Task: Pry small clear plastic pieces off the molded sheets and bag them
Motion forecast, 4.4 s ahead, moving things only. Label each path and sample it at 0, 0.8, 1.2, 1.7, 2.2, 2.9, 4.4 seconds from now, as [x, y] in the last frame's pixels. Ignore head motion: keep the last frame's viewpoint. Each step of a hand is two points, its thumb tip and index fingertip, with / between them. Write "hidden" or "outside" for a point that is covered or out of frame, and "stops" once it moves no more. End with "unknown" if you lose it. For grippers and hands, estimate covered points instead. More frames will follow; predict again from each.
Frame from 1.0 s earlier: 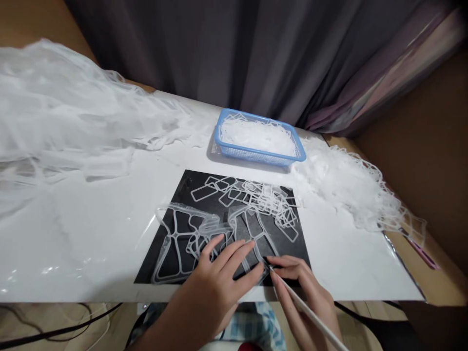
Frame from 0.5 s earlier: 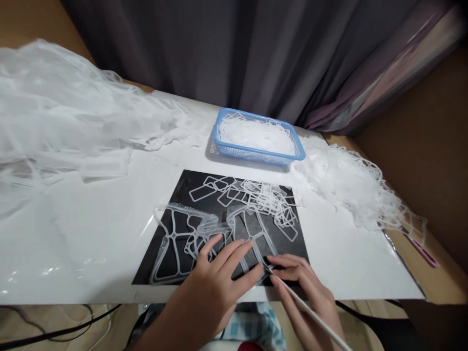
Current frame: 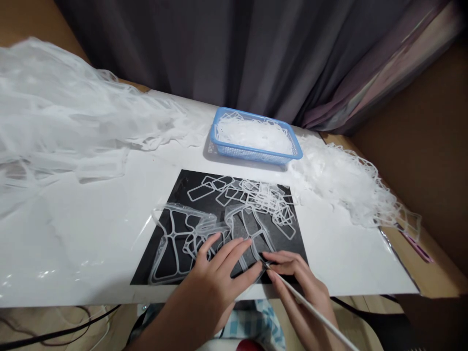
white craft knife: [311, 307] [308, 309] [293, 314] [322, 293] [382, 280] [300, 317] hidden
left hand: [239, 291]/[259, 267] [244, 294]/[260, 265] [244, 292]/[259, 266] [242, 291]/[259, 266] [244, 297]/[258, 264] [240, 286]/[246, 269] [240, 284]/[246, 277]
right hand: [275, 276]/[270, 278] [276, 272]/[273, 279] [272, 280]/[265, 278] [296, 249]/[292, 241] [337, 226]/[340, 223] [265, 279]/[263, 289] unknown

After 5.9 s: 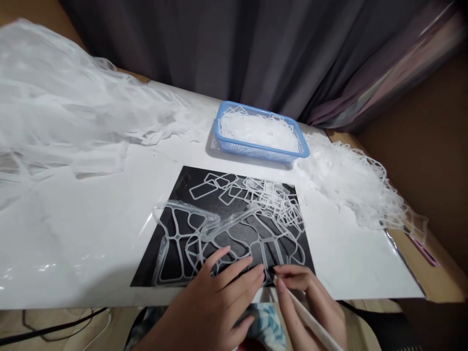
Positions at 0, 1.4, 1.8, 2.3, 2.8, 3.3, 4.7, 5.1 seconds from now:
white craft knife: [309, 319] [300, 313] [302, 315] [301, 318] [307, 316] [307, 314] hidden [359, 310]
left hand: [263, 312]/[270, 283] [260, 308]/[267, 283] [258, 309]/[264, 285] [258, 306]/[264, 286] [257, 308]/[264, 286] [258, 307]/[264, 287] [257, 305]/[266, 284] [253, 302]/[261, 277]
right hand: [286, 285]/[286, 298] [278, 273]/[273, 274] [279, 274]/[275, 274] [280, 278]/[273, 277] [281, 276]/[277, 275] [280, 273]/[274, 271] unknown

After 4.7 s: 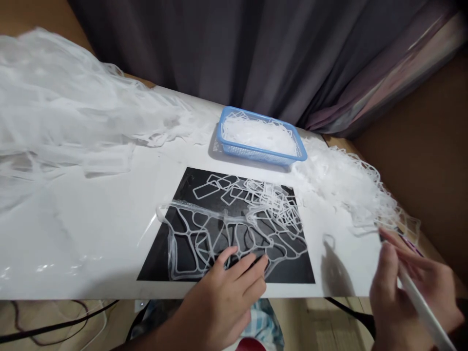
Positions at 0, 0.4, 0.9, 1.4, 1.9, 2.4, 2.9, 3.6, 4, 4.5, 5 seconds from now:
white craft knife: hidden [352, 302] [333, 289] [338, 278] [356, 282] [369, 283] [372, 283] [324, 195] [314, 195] [309, 194] [310, 196]
translucent molded plastic lattice sheet: [228, 240] [228, 241] [230, 242] [225, 248] hidden outside hidden hidden hidden hidden hidden
left hand: [257, 299]/[266, 280] [254, 296]/[261, 272] [222, 275]/[224, 278] [193, 252]/[200, 243] unknown

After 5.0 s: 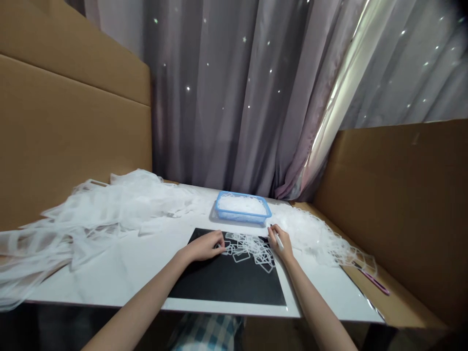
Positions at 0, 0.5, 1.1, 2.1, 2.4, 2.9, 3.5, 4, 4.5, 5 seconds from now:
white craft knife: [278, 239] [273, 247] [285, 241] [284, 245] [283, 246] [285, 240] [281, 249] [290, 242] [277, 246] [293, 243]
bunch of small clear plastic frames: [249, 249] [245, 246] [251, 244] [253, 245] [255, 246] [256, 246] [254, 246] [257, 244] [253, 250] [258, 261]
left hand: [227, 249]/[223, 248] [232, 253]/[227, 251] [237, 226]/[239, 227] [244, 259]/[240, 259] [246, 248]/[239, 252] [250, 264]/[246, 260] [245, 265]/[241, 266] [247, 242]/[249, 238] [261, 258]/[257, 262] [255, 267]/[259, 267]
right hand: [269, 229]/[270, 235] [261, 258]/[258, 246] [267, 237]/[270, 237] unknown

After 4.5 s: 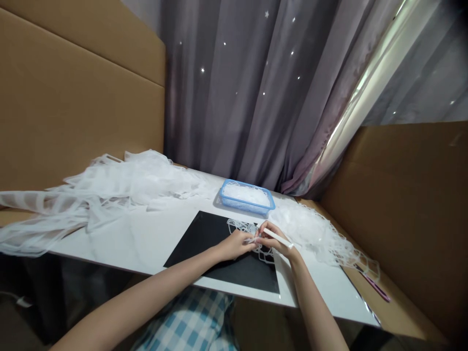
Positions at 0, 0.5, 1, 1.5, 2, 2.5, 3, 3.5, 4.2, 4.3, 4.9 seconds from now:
white craft knife: [276, 237] [293, 237] [290, 249] [288, 254] [301, 267] [290, 263] [257, 239] [267, 221] [252, 225] [247, 227] [251, 221]
bunch of small clear plastic frames: [252, 239] [256, 249] [260, 251] [263, 255] [275, 267] [260, 275] stops
left hand: [258, 246]/[254, 249] [251, 253]/[256, 254] [262, 259]/[261, 254] [264, 263]/[265, 259] [273, 269]/[278, 260] [255, 274]/[251, 272] stops
right hand: [258, 240]/[262, 233] [280, 238]/[284, 234] [278, 251]/[280, 248] [280, 254]/[279, 248] [282, 260]/[287, 257] [274, 249]/[277, 250] [255, 236]/[254, 232] [259, 215]/[262, 215] [240, 220]/[248, 218] [236, 224]/[244, 221] [242, 222]/[246, 216]

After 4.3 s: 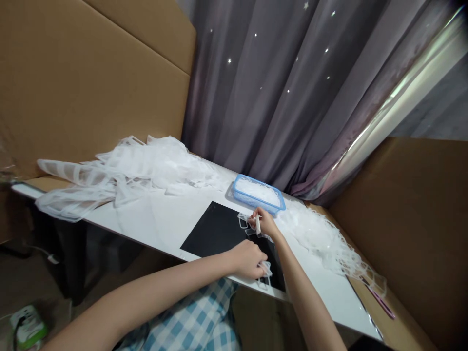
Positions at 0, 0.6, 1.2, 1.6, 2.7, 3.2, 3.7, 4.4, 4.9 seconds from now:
white craft knife: [258, 223] [263, 218] [260, 222] [278, 224] [283, 214] [262, 218] [282, 211] [291, 224] [278, 237]
bunch of small clear plastic frames: [265, 271] [266, 272] [266, 272] [265, 271] [266, 272] [266, 272] [266, 271] [266, 267] [263, 238]
left hand: [262, 271]/[257, 267] [263, 271]/[257, 267] [263, 271]/[258, 267] [264, 271]/[257, 267] [265, 271]/[258, 267] [263, 271]/[258, 267] [264, 271]/[258, 267] [263, 263]/[258, 264] [263, 241]/[260, 236]
right hand: [248, 219]/[255, 217] [254, 217]/[259, 213] [256, 224]/[257, 218] [262, 224]/[266, 221] [270, 209]/[276, 206] [266, 215]/[267, 214] [278, 204]/[285, 206] [286, 219]/[292, 215] [268, 235]/[275, 227]

